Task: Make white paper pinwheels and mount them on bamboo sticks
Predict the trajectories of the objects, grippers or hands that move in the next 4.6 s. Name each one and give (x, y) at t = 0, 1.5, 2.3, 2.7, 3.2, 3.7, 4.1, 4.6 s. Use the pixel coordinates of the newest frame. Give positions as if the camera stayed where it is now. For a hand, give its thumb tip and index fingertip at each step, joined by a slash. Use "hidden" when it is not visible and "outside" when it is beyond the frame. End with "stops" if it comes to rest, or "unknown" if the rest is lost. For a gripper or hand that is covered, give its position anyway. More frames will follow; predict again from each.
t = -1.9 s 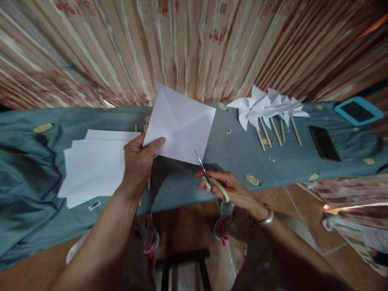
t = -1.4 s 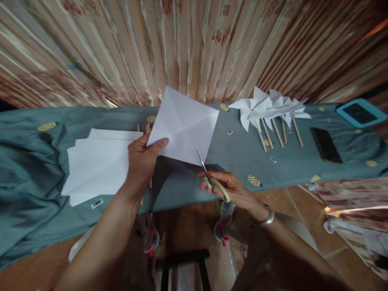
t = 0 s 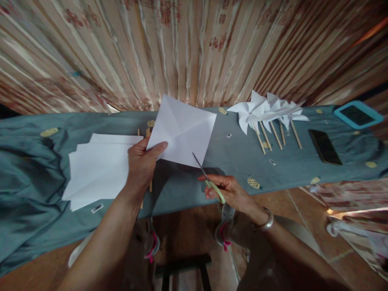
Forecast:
creased white paper square: (181, 133) (188, 140) (192, 142) (193, 144) stops
left hand: (170, 142)/(165, 136) (178, 149)/(172, 142) (180, 151)/(175, 145) (184, 153)/(178, 147) stops
right hand: (205, 194)/(198, 182) (206, 191)/(201, 185) (206, 192)/(202, 168) (206, 191)/(201, 172) stops

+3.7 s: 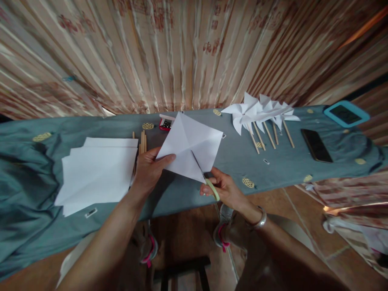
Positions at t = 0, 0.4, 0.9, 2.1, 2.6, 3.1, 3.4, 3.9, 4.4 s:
creased white paper square: (189, 146) (189, 146) (189, 146) (198, 170) (195, 150) (186, 145) (184, 146) (165, 134) (166, 134)
green-handled scissors: (206, 179) (206, 179) (206, 179) (226, 161) (222, 153) (212, 154) (210, 155) (201, 175) (197, 183)
left hand: (178, 156)/(173, 151) (178, 156)/(174, 151) (179, 156)/(173, 150) (189, 164)/(184, 153) (200, 168)/(194, 154) (180, 154)/(179, 150) (188, 158)/(181, 151) (168, 144)/(161, 138) (171, 144)/(164, 143)
right hand: (199, 190)/(197, 175) (199, 190)/(196, 173) (199, 191)/(196, 174) (217, 169)/(218, 158) (208, 159)/(213, 150) (197, 164)/(202, 155) (196, 163)/(200, 157) (196, 187)/(191, 180) (192, 199)/(192, 193)

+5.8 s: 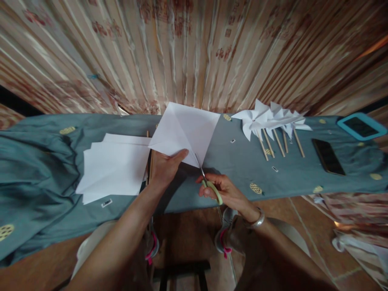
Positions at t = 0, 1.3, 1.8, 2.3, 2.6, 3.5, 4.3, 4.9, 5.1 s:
creased white paper square: (184, 135) (183, 133) (182, 132) (186, 136) (186, 135) (189, 137) (192, 139) stops
left hand: (189, 149)/(178, 138) (187, 149)/(177, 138) (187, 148)/(180, 141) (191, 151)/(181, 142) (190, 150)/(181, 140) (191, 152)/(184, 143) (194, 155)/(187, 144) (196, 157)/(190, 151) (196, 157)/(190, 150)
right hand: (202, 191)/(198, 187) (199, 191)/(196, 185) (197, 191)/(195, 184) (198, 191)/(196, 183) (197, 190)/(196, 183) (198, 190)/(195, 182) (198, 187)/(196, 171) (198, 186)/(199, 172) (198, 187)/(199, 173)

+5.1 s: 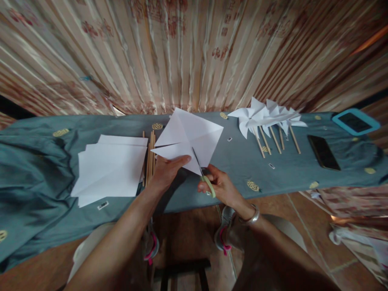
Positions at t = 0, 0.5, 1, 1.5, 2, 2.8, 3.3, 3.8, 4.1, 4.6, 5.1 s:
creased white paper square: (189, 141) (191, 142) (191, 141) (191, 141) (191, 141) (191, 141) (191, 141) (191, 142) (188, 140) (190, 142) (208, 164)
green-handled scissors: (204, 175) (205, 176) (204, 175) (204, 175) (204, 175) (204, 175) (204, 175) (204, 175) (204, 179) (241, 157) (233, 153)
left hand: (192, 157)/(186, 150) (194, 159)/(187, 145) (193, 158)/(186, 146) (194, 158)/(187, 147) (193, 158)/(187, 151) (193, 158)/(186, 150) (193, 158)/(186, 151) (194, 159)/(186, 149) (191, 156)/(183, 145) (188, 160)/(182, 149) (200, 170)/(199, 166)
right hand: (195, 187)/(196, 172) (196, 187)/(197, 172) (195, 186)/(194, 168) (195, 186)/(194, 169) (196, 185)/(194, 169) (195, 186)/(197, 176) (195, 184)/(197, 176) (195, 184)/(194, 171) (197, 190)/(193, 174) (239, 162)/(229, 157) (221, 163)/(222, 157)

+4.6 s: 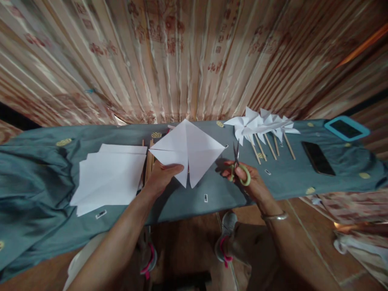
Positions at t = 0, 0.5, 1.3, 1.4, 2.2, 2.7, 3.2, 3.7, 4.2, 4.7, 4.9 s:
creased white paper square: (187, 150) (205, 171) (182, 152) (175, 146) (177, 145) stops
green-handled scissors: (237, 164) (229, 161) (217, 165) (216, 172) (205, 191) stops
left hand: (186, 168)/(180, 157) (198, 178)/(196, 173) (185, 163)/(178, 156) (178, 158)/(171, 149) (177, 155)/(175, 149) (179, 158)/(175, 147) (183, 161)/(174, 146) (185, 162)/(175, 148) (186, 163)/(177, 149) (186, 164)/(178, 152) (186, 164)/(178, 154)
right hand: (235, 169)/(226, 164) (218, 170)/(219, 164) (213, 169)/(206, 167) (215, 178)/(205, 177) (203, 205)/(196, 199) (202, 204)/(196, 198) (203, 204)/(198, 198) (204, 203)/(198, 197) (201, 203)/(197, 198) (199, 206)/(196, 198) (199, 206)/(195, 197)

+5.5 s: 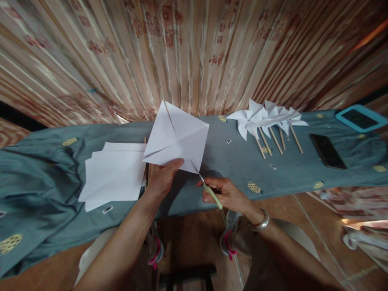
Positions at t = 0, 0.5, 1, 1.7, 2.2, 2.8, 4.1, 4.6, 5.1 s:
creased white paper square: (178, 140) (177, 140) (177, 140) (179, 142) (182, 143) (183, 143) (188, 148) stops
left hand: (186, 159)/(176, 146) (186, 158)/(175, 145) (185, 159)/(175, 146) (188, 161)/(181, 154) (189, 163)/(182, 155) (190, 163)/(187, 162) (195, 169)/(190, 164) stops
right hand: (200, 199)/(196, 190) (200, 199)/(197, 190) (198, 199)/(197, 190) (197, 197)/(195, 188) (198, 197)/(194, 188) (198, 195)/(195, 188) (200, 195)/(202, 192) (201, 194)/(207, 193) (201, 194)/(208, 193)

